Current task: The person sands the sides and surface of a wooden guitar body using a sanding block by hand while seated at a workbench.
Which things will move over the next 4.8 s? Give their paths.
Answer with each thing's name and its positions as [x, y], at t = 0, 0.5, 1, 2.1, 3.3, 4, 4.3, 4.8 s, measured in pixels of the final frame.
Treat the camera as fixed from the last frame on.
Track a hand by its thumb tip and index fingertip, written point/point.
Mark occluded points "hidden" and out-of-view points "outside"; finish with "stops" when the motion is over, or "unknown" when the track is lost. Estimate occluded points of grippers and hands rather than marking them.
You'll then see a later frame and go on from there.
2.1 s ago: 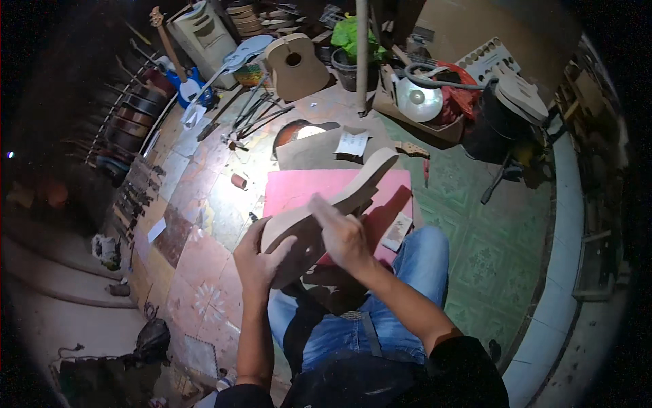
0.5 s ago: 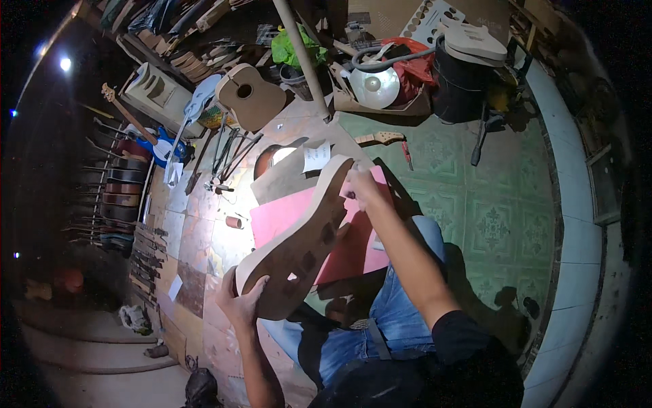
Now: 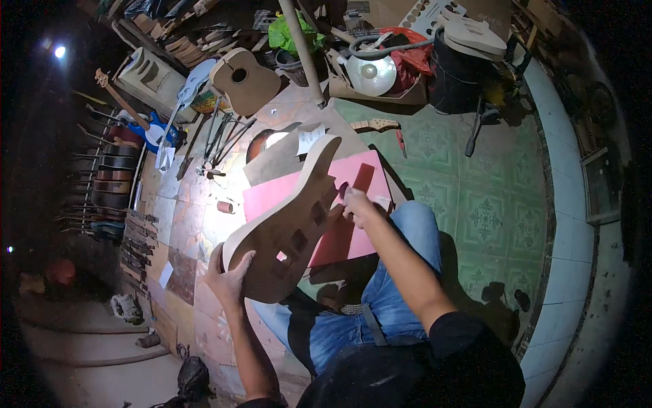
unfinished wooden electric guitar body: [287, 226] [277, 230] [283, 198] [274, 239] [269, 241] [267, 236] [263, 238] [260, 235]
small curled sandpaper piece: [344, 191] [339, 208] [352, 150] [315, 166] [297, 203] [311, 175] [311, 180] [318, 209]
left hand: [250, 252]/[229, 243] [239, 249]/[217, 242] [235, 261]/[221, 252] [241, 272]/[224, 275] [235, 280]/[223, 283] [225, 299]/[212, 297] [219, 307]/[207, 305] [217, 306]/[207, 304]
right hand: [344, 199]/[341, 197] [344, 220]/[342, 215] [344, 155]/[345, 151] [314, 186]/[306, 160] [303, 219]/[288, 195] [314, 192]/[305, 176] [314, 196]/[312, 179] [319, 219]/[316, 215]

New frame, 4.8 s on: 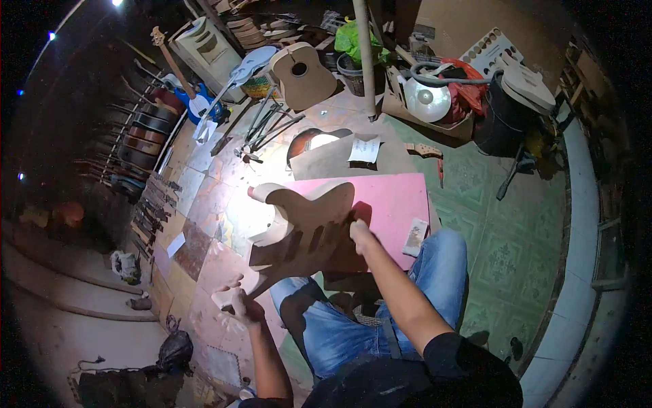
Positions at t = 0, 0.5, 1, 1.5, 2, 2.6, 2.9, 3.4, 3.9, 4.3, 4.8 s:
unfinished wooden electric guitar body: [301, 228] [303, 232] [326, 242] [334, 249] [341, 249] [360, 250] [365, 247] [370, 242] [382, 236] [380, 233] [356, 219]
small curled sandpaper piece: [354, 217] [355, 216] [294, 278] [304, 276] [323, 263] [413, 284] [419, 268] [432, 260] [450, 261] [456, 247] [391, 246]
left hand: [238, 289]/[227, 284] [244, 290]/[243, 272] [299, 300]/[275, 271] [322, 298]/[294, 268] [341, 290]/[300, 264] [411, 298]/[393, 277] [395, 283]/[374, 255] [410, 288]/[382, 247] [376, 261]/[353, 240] [407, 284]/[379, 243] [364, 259]/[344, 241]
right hand: [353, 228]/[350, 223] [363, 235]/[351, 216] [320, 286]/[299, 267] [332, 291]/[307, 268] [345, 277]/[323, 257] [399, 309]/[420, 266] [419, 290]/[426, 270] [435, 281]/[439, 262] [455, 286]/[457, 259] [459, 275]/[461, 244] [389, 266]/[388, 237]

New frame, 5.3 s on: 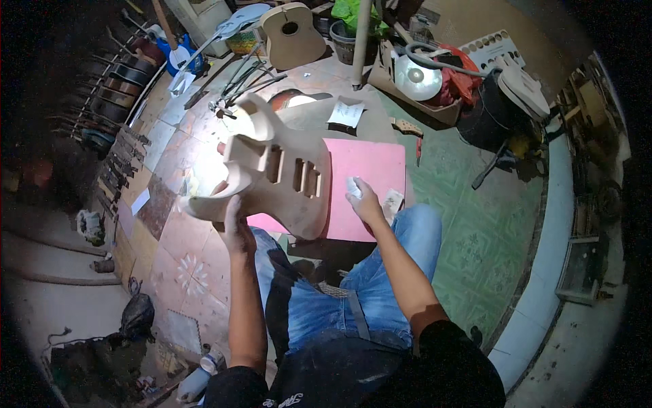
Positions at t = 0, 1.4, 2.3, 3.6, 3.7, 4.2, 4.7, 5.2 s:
unfinished wooden electric guitar body: [275, 171] [282, 169] [305, 176] [299, 179] stops
small curled sandpaper piece: [354, 188] [366, 176] stops
white rectangular sanding block: [392, 204] [392, 204] [392, 204] [392, 204] [392, 204] [409, 203] [405, 201] [369, 210]
left hand: [236, 197]/[227, 182] [269, 202]/[274, 207] [323, 195]/[298, 181] [217, 284]/[223, 285] [248, 285]/[252, 289] [245, 217]/[251, 220] [278, 256]/[275, 261] [198, 250]/[200, 251]
right hand: [351, 191]/[355, 181] [436, 264]/[434, 264] [403, 234]/[402, 236] [426, 187]/[422, 181] [406, 190]/[413, 183] [400, 208]/[421, 193] [399, 207]/[418, 191] [366, 202]/[381, 188]

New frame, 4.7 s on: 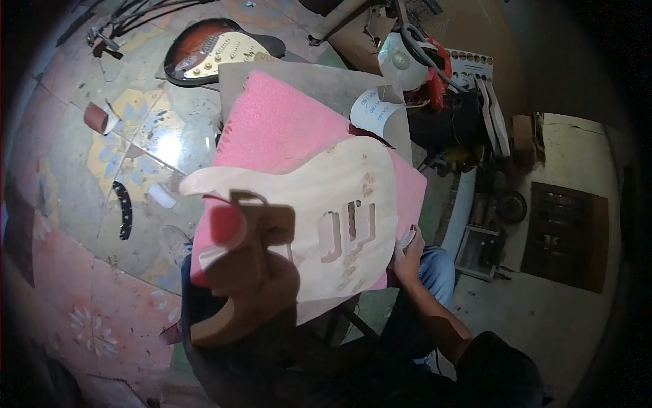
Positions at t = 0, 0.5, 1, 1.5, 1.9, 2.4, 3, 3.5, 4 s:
unfinished wooden electric guitar body: [306, 233] [306, 233] [306, 233] [306, 233] [306, 233] [270, 207] [477, 277] [478, 350] [456, 351]
white rectangular sanding block: [406, 240] [404, 274] [403, 381] [396, 347] [387, 348] [372, 289] [383, 266] [444, 261] [486, 251]
brown sandpaper strip: hidden [133, 359] [402, 392] [397, 382] [391, 343] [377, 270] [391, 248] [449, 255] [491, 249]
left hand: [203, 289]/[197, 292] [141, 381]/[138, 375] [394, 404]/[394, 397] [409, 382]/[405, 357] [386, 350]/[373, 337] [185, 296]/[190, 272] [465, 342]/[474, 343] outside outside
right hand: [393, 242]/[417, 226] [402, 265]/[410, 241] [400, 400]/[433, 380] [400, 361]/[416, 339] [399, 355]/[397, 326] [384, 275]/[376, 263] [396, 252]/[391, 236] [440, 268]/[457, 247] [479, 271]/[483, 254]

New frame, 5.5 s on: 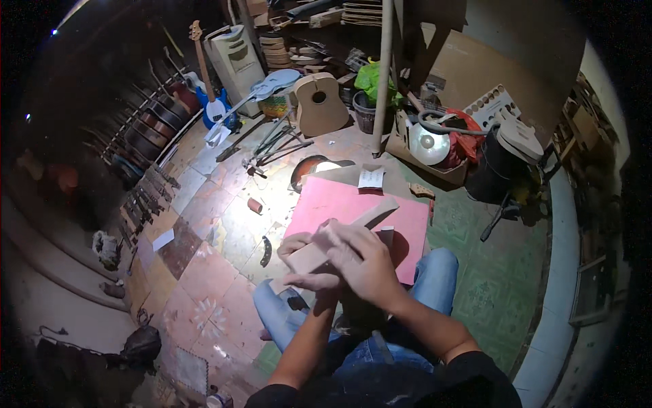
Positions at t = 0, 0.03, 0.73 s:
unfinished wooden electric guitar body: [344, 237] [344, 239] [330, 250]
left hand: [279, 282]/[303, 247] [282, 281]/[307, 245] [348, 246]/[351, 225]

